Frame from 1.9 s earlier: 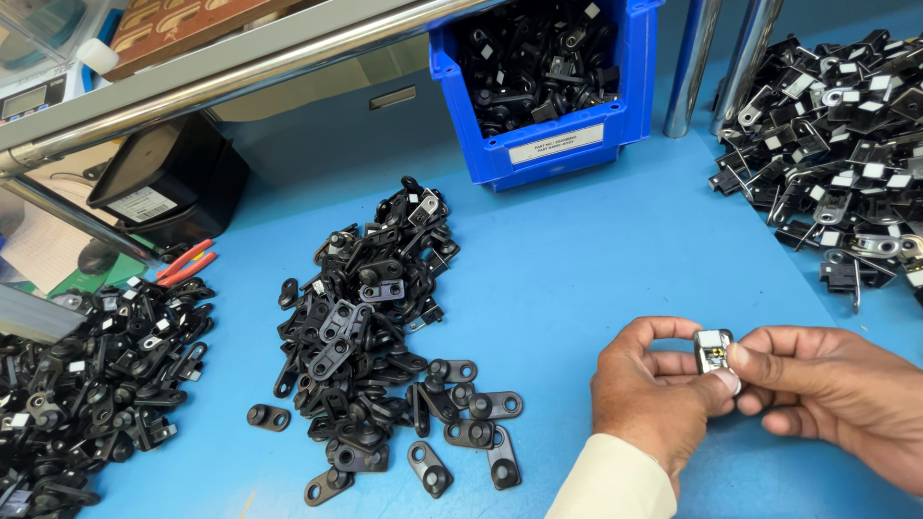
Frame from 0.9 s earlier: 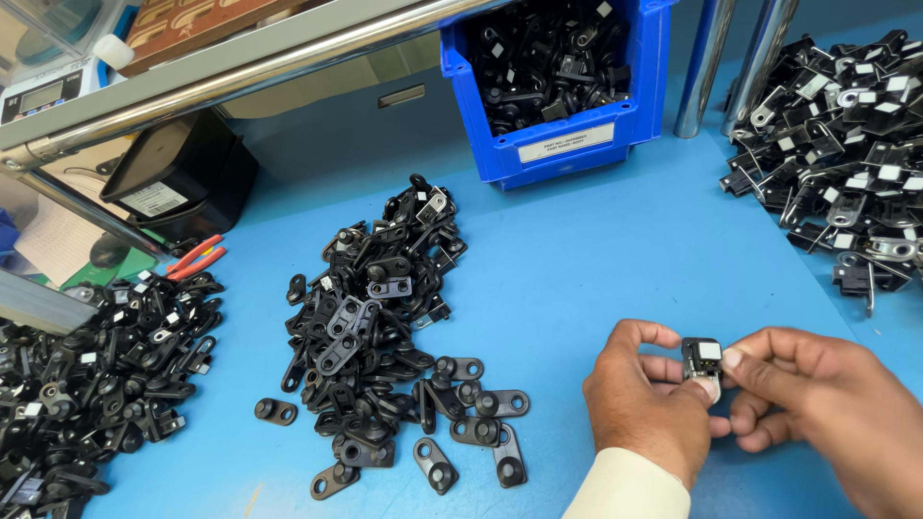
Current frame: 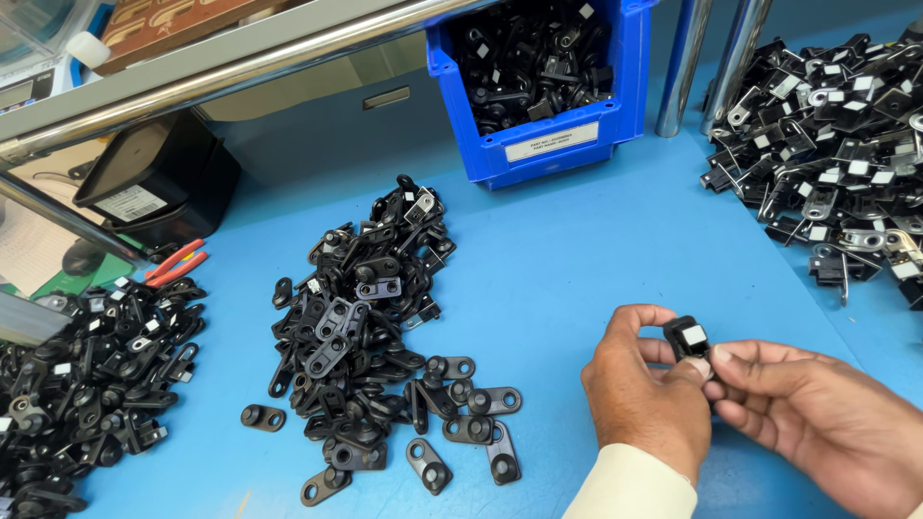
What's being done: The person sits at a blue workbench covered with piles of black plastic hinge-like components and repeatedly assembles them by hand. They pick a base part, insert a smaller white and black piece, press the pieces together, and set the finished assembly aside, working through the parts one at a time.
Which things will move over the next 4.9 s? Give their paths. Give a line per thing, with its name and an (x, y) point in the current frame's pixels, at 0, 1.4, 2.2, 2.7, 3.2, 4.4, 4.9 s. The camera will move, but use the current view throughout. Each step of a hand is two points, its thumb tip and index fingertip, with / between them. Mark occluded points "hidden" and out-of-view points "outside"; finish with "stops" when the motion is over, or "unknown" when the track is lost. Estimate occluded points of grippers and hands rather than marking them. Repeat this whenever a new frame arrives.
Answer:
left hand: (698, 365)/(676, 329) (714, 353)/(671, 329) (695, 340)/(691, 343) (704, 348)/(680, 336) (685, 365)/(672, 334) (552, 375)/(549, 355) (524, 339)/(522, 325)
right hand: (726, 353)/(704, 364) (737, 356)/(723, 363) (733, 369)/(710, 377) (737, 383)/(717, 378) (741, 339)/(718, 347) (686, 220)/(678, 205) (706, 195)/(693, 164)

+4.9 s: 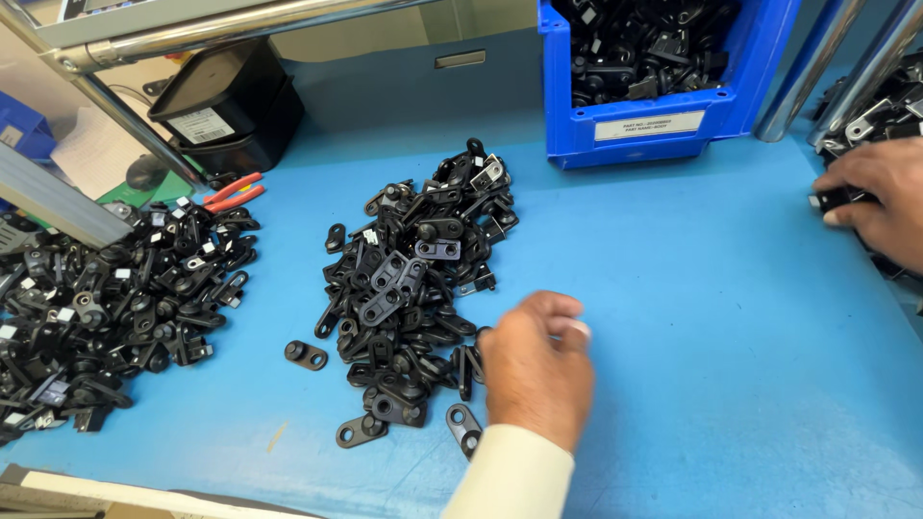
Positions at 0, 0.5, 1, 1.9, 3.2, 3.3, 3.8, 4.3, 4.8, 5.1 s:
metal bracket with white-topped black block: (836, 198) (791, 341) (813, 361) (812, 359) (761, 385) (764, 379) (740, 368) (748, 362) (751, 364) (750, 376)
black oval plastic base: hidden hidden (664, 340) (691, 345) (751, 376) (757, 371) (731, 363) (738, 353) (741, 367) (739, 374)
left hand: (578, 329)/(577, 314) (483, 264)/(476, 255) (678, 363)/(654, 339) (687, 345)/(676, 344) (751, 398)/(729, 389) (750, 397)/(733, 387) (737, 386)/(713, 343) (742, 395)/(739, 357) (776, 396)/(745, 348) (767, 399)/(739, 355)
right hand: (793, 213)/(787, 177) (783, 360)/(776, 323) (790, 378)/(791, 336) (802, 372)/(813, 346) (765, 404)/(762, 373) (770, 396)/(765, 373) (772, 372)/(756, 379) (769, 355)/(755, 362) (768, 370)/(765, 394) (767, 376)/(753, 402)

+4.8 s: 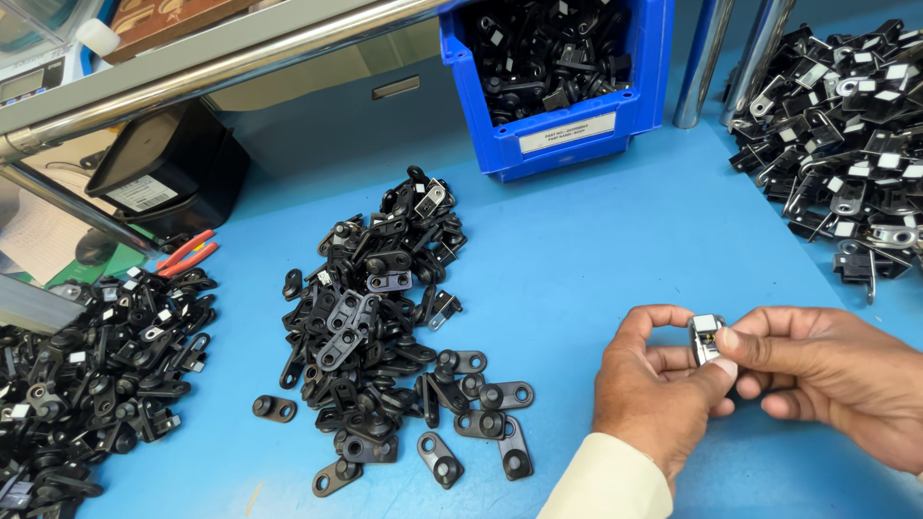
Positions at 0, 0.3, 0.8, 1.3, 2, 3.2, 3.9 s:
metal bracket with white-topped black block: (707, 339) (708, 350) (693, 343) (683, 337) (667, 335) (724, 344) (723, 339)
black oval plastic base: (698, 343) (698, 350) (682, 341) (677, 335) (679, 334) (706, 340) (716, 333)
left hand: (727, 367)/(694, 325) (718, 372)/(689, 333) (697, 355)/(682, 321) (691, 358)/(666, 326) (687, 335)/(648, 311) (712, 354)/(693, 339) (704, 345)/(691, 339)
right hand: (726, 341)/(729, 364) (727, 346)/(720, 373) (731, 367)/(721, 340) (723, 362)/(711, 376) (718, 367)/(706, 349) (759, 343)/(744, 342) (742, 341)/(723, 351)

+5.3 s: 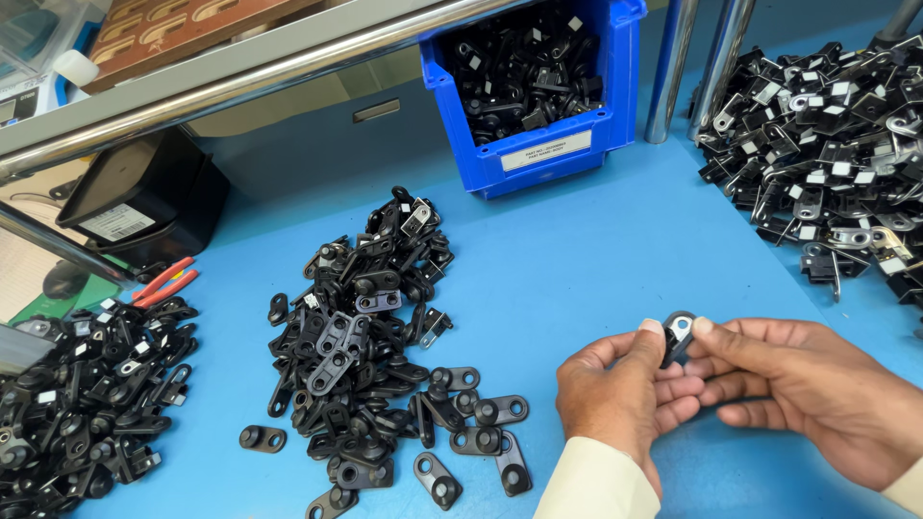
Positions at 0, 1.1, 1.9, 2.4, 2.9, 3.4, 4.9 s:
metal bracket with white-topped black block: (679, 336) (639, 354) (607, 363) (587, 370) (651, 349) (714, 349) (652, 354)
black oval plastic base: (675, 332) (649, 360) hidden hidden hidden hidden hidden
black oval plastic base: hidden hidden hidden (547, 306) (560, 338) (676, 359) (628, 370)
left hand: (652, 322)/(663, 343) (635, 374)/(621, 354) (439, 274)/(422, 257) (552, 318)/(544, 310) (560, 338)/(542, 321) (655, 362)/(658, 341) (613, 365)/(598, 350)
right hand: (710, 329)/(700, 360) (666, 329)/(666, 336) (623, 339)/(617, 329) (585, 300)/(569, 287) (664, 366)/(663, 343) (715, 364)/(703, 321) (659, 377)/(660, 348)

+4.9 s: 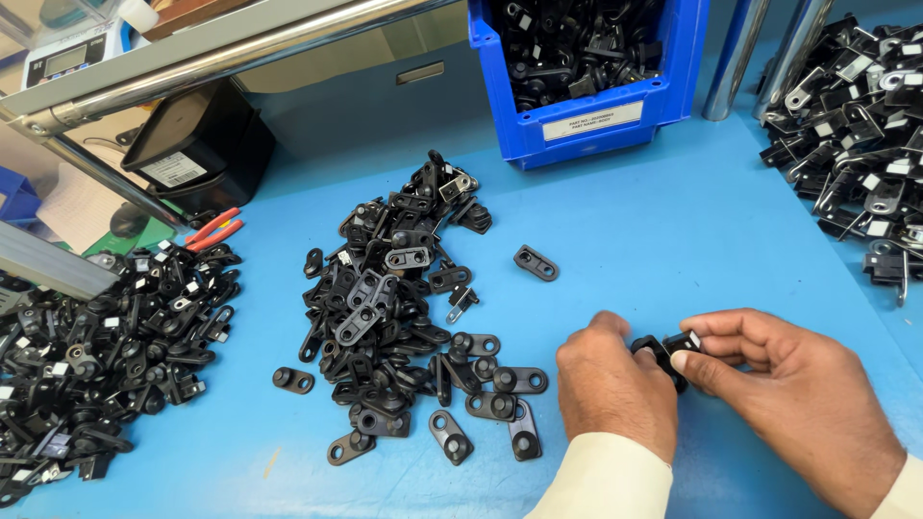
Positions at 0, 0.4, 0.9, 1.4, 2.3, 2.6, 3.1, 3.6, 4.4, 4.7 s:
metal bracket with white-topped black block: (684, 343) (675, 344) (681, 353) (681, 343) (666, 327) (692, 339) (690, 346) (681, 333) (685, 334) (714, 341)
black oval plastic base: (656, 356) (653, 353) (664, 351) (663, 342) (650, 329) (689, 337) (681, 345) (683, 334) (691, 333) (691, 331)
left hand: (641, 349)/(627, 333) (643, 353)/(639, 361) (659, 360)/(649, 354) (675, 357)/(656, 320) (671, 357)/(646, 321) (705, 359)/(683, 313) (686, 360)/(680, 322) (688, 355)/(667, 315) (708, 340)/(660, 319) (715, 322)/(690, 309)
right hand: (688, 366)/(693, 338) (681, 364)/(686, 328) (685, 369)/(682, 342) (702, 337)/(692, 335) (710, 326)/(703, 316) (710, 335)/(711, 365) (725, 340)/(714, 355) (733, 367)/(718, 379) (734, 358)/(721, 363) (745, 351)/(732, 360)

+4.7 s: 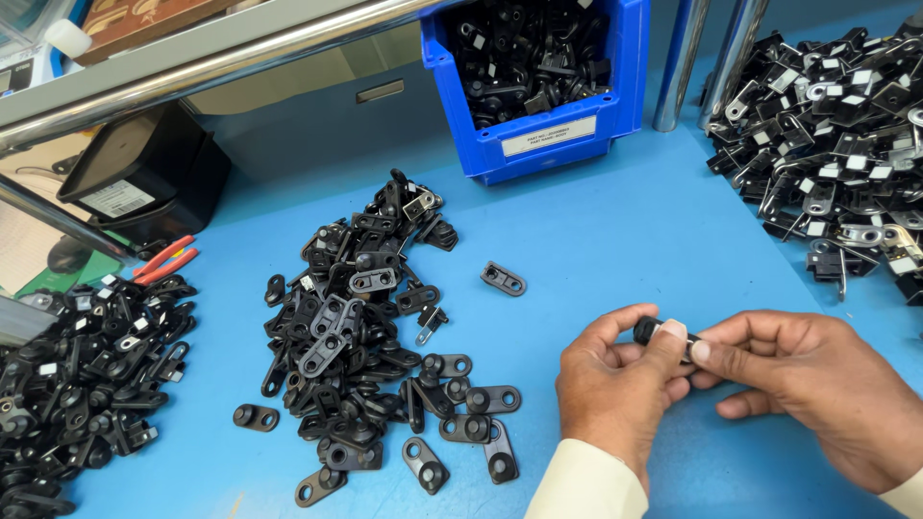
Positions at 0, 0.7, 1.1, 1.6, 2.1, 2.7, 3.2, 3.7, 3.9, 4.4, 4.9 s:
metal bracket with white-topped black block: (678, 343) (659, 323) (666, 325) (660, 324) (671, 338) hidden hidden hidden hidden hidden hidden
black oval plastic base: (503, 280) (503, 280) (503, 280) (503, 280) (503, 280) (503, 280) (623, 324) (675, 333) (668, 295) (591, 338) (604, 368)
metal bracket with white-topped black block: hidden hidden hidden hidden hidden hidden hidden (559, 267) (670, 347) (652, 338) (693, 331)
left hand: (677, 325)/(654, 313) (648, 311)/(629, 311) (665, 320)/(633, 309) (624, 318)/(622, 321) (647, 336)/(642, 331) (587, 378)/(583, 364) (444, 222)/(441, 204) (527, 274)/(543, 278) (653, 343)/(653, 330) (577, 325)/(576, 309) (593, 350)/(584, 337)
right hand: (708, 351)/(697, 359) (715, 335)/(692, 337) (693, 332)/(675, 339) (703, 318)/(682, 325) (694, 337)/(686, 333) (560, 215)/(552, 208) (622, 331)/(624, 311) (676, 355)/(673, 331) (680, 304)/(674, 285) (676, 307)/(663, 298) (693, 350)/(690, 296)

